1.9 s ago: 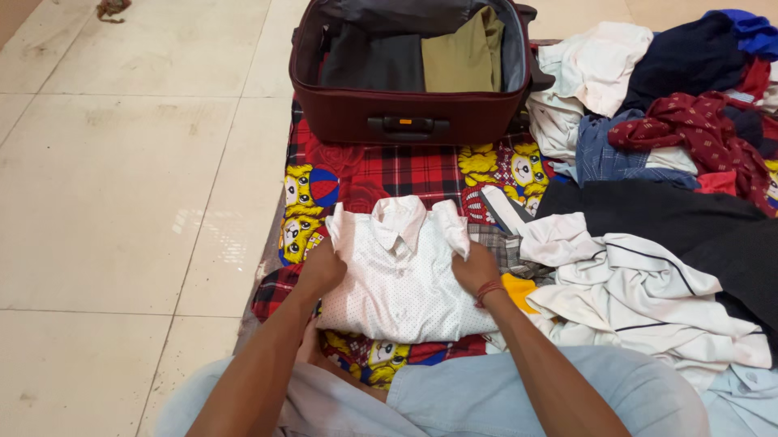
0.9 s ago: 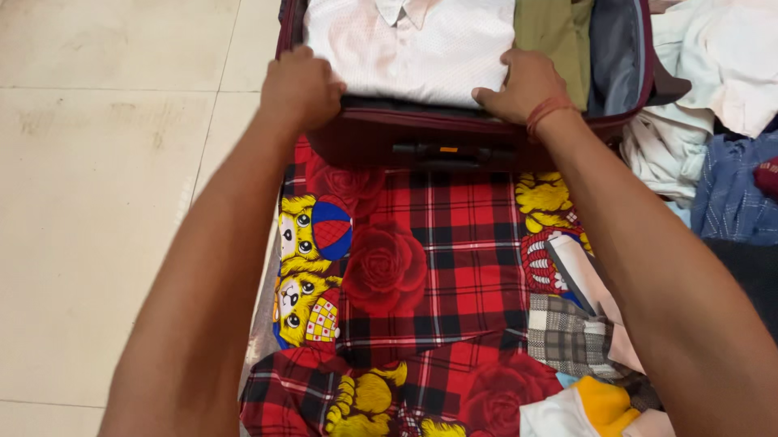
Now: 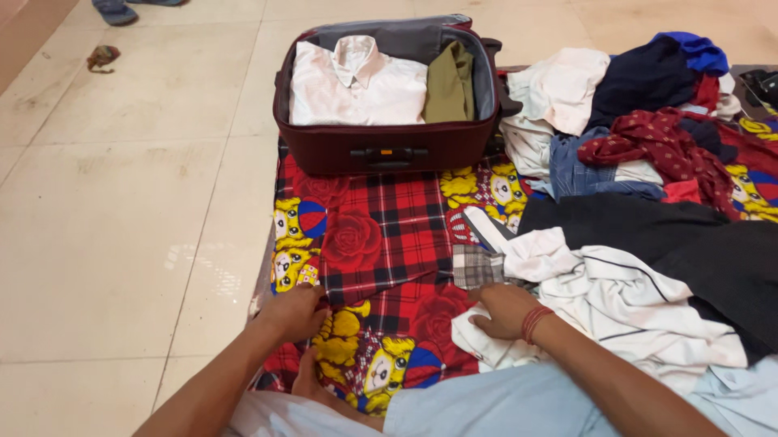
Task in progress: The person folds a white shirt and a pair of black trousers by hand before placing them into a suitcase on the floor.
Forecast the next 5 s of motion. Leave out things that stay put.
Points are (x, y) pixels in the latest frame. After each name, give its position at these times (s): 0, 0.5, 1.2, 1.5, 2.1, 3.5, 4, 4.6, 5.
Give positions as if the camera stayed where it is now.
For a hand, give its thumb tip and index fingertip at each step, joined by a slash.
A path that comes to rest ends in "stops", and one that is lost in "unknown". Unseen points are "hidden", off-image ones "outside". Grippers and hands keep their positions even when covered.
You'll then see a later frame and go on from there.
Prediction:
white T-shirt with black piping: (620, 303) (615, 305) (581, 296) (528, 296) (507, 301) (399, 248) (407, 257) (356, 297) (357, 305)
left hand: (326, 315)/(319, 301) (338, 318)/(335, 311) (355, 313)/(354, 295) (375, 340)/(377, 304) (362, 327)/(362, 272) (258, 227)/(253, 204) (289, 257)/(273, 235) (382, 312)/(388, 299) (375, 322)/(383, 290)
right hand: (476, 323)/(472, 303) (494, 305)/(493, 287) (472, 265)/(469, 255) (454, 292)/(451, 274) (443, 284)/(433, 262) (545, 241)/(550, 220) (528, 226)/(509, 224) (427, 375)/(380, 320) (420, 306)/(429, 254)

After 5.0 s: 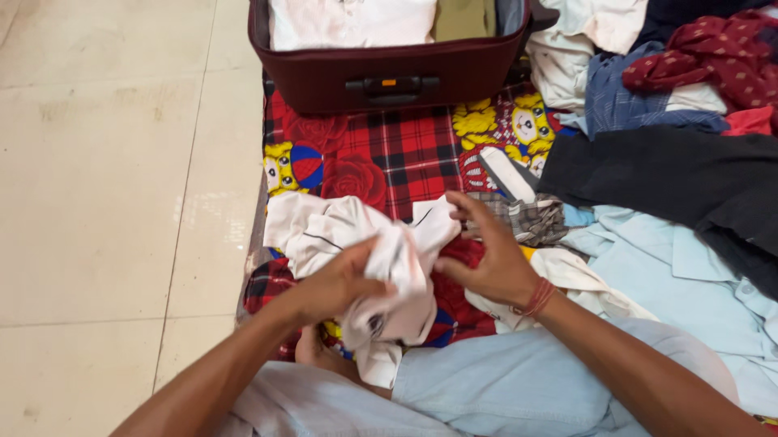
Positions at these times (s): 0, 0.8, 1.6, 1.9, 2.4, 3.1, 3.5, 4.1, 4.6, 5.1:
white T-shirt with black piping: (371, 261) (377, 258) (391, 257) (399, 239) (393, 252) (393, 235) (394, 212) (398, 219) (378, 268) (330, 282)
left hand: (390, 281)/(398, 245) (347, 242)/(359, 214) (397, 260)/(411, 236) (343, 205)/(349, 196) (389, 268)/(407, 252) (325, 216)/(330, 199) (290, 200)/(289, 180) (262, 192)/(254, 193) (324, 208)/(367, 222) (286, 195)/(353, 207)
right hand: (440, 261)/(449, 202) (448, 292)/(452, 268) (456, 303)/(456, 279) (482, 240)/(471, 228) (458, 281)/(447, 259) (511, 207)/(506, 193) (573, 164)/(556, 154) (572, 164)/(557, 160) (400, 334)/(371, 322) (388, 287)/(369, 231)

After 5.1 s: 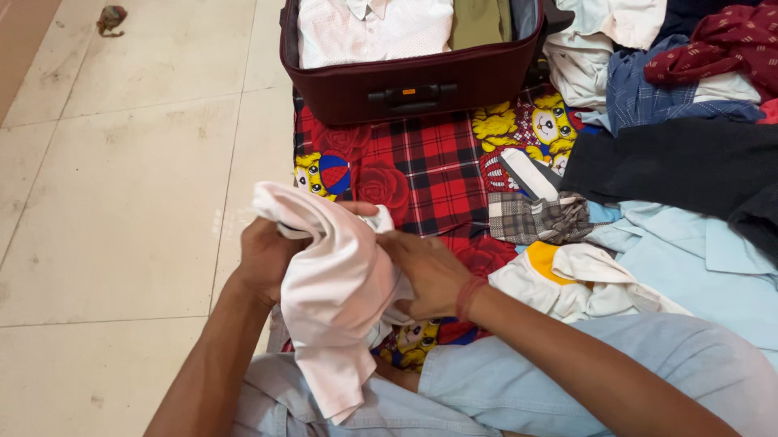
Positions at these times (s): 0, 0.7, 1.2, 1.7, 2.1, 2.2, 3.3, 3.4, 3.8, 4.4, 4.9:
white T-shirt with black piping: (338, 285) (335, 246) (390, 205) (430, 134) (446, 212) (445, 211) (446, 220) (445, 216) (451, 211) (450, 197) (447, 189)
left hand: (293, 202)/(358, 212) (178, 178)/(229, 164) (230, 87)/(273, 91) (279, 122)/(290, 117) (306, 286)/(299, 291) (310, 291)/(298, 297) (314, 336)/(296, 339) (308, 346)/(289, 332) (306, 288)/(305, 306) (326, 280)/(307, 286) (297, 263)/(295, 254)
right hand: (397, 289)/(376, 235) (469, 284)/(461, 266) (558, 168)/(552, 146) (627, 168)/(621, 133) (570, 273)/(548, 251) (578, 269)/(549, 248) (606, 297)/(605, 290) (604, 287)/(600, 282) (624, 258)/(613, 258) (639, 229)/(645, 227) (651, 200)/(644, 226)

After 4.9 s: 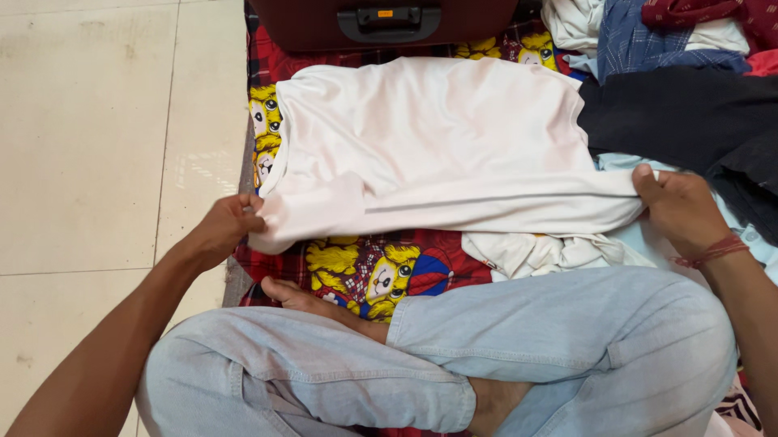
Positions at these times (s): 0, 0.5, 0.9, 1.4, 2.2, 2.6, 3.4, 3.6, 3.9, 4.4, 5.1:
white T-shirt with black piping: (432, 148) (427, 165) (432, 165) (431, 164) (432, 161) (436, 166) (431, 164) (434, 176) (439, 177) (437, 180) (439, 189)
left hand: (265, 224)/(262, 215) (272, 264)/(259, 251) (267, 275)/(255, 264) (276, 253)/(259, 261) (305, 209)/(307, 199) (312, 112)/(305, 96) (286, 110)/(295, 103) (285, 134)/(274, 132) (325, 86)/(322, 68) (305, 115)/(310, 112) (338, 112)/(340, 103)
right hand: (641, 168)/(629, 195) (616, 216)/(614, 215) (608, 217)/(621, 248) (607, 219)/(626, 247) (520, 219)/(529, 202) (545, 101)/(539, 87) (568, 121)/(561, 117) (577, 138)/(575, 126) (547, 117)/(546, 103) (566, 123)/(563, 120) (568, 129)/(569, 127)

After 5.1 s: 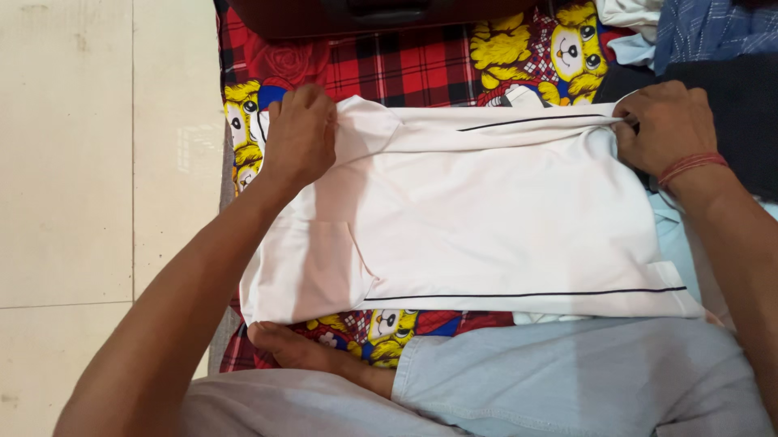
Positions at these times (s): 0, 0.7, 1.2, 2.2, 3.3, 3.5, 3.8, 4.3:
white T-shirt with black piping: (459, 212) (457, 212) (450, 203) (455, 200) (465, 202) stops
left hand: (331, 127)/(332, 116) (299, 171)/(263, 180) (249, 98)/(254, 115) (261, 83)/(245, 69) (338, 179)/(320, 166) (349, 185)/(344, 179) (335, 166)/(336, 140) (351, 150)/(352, 148)
right hand: (622, 127)/(623, 125) (626, 130)/(624, 123) (629, 93)/(628, 91) (643, 83)/(636, 76) (625, 99)/(628, 100) (626, 98)/(628, 98) (641, 94)/(633, 90) (633, 98)/(629, 94)

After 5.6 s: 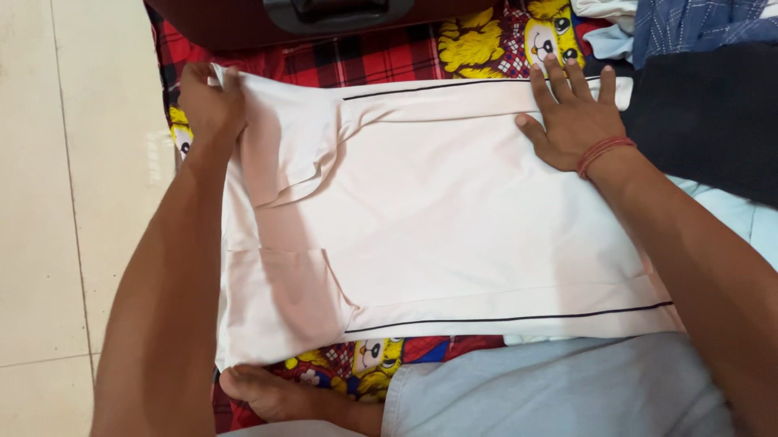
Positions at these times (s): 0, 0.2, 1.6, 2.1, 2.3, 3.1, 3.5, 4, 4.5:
white T-shirt with black piping: (438, 212) (432, 208) (443, 228) (445, 222) (445, 226) (406, 239) (387, 226) (383, 221) (378, 225)
left hand: (226, 65)/(207, 66) (226, 75)/(195, 77) (695, 341)/(664, 313) (653, 328)/(646, 331) (659, 329)/(642, 325) (508, 330)/(508, 310) (490, 314)/(494, 311) (504, 327)/(497, 312) (246, 205)/(234, 198)
right hand: (521, 118)/(538, 68) (521, 116)/(538, 67) (615, 116)/(615, 72) (625, 122)/(618, 113) (619, 102)/(625, 93) (549, 85)/(544, 62) (516, 143)/(527, 119) (508, 170)/(523, 115) (375, 278)/(378, 253)

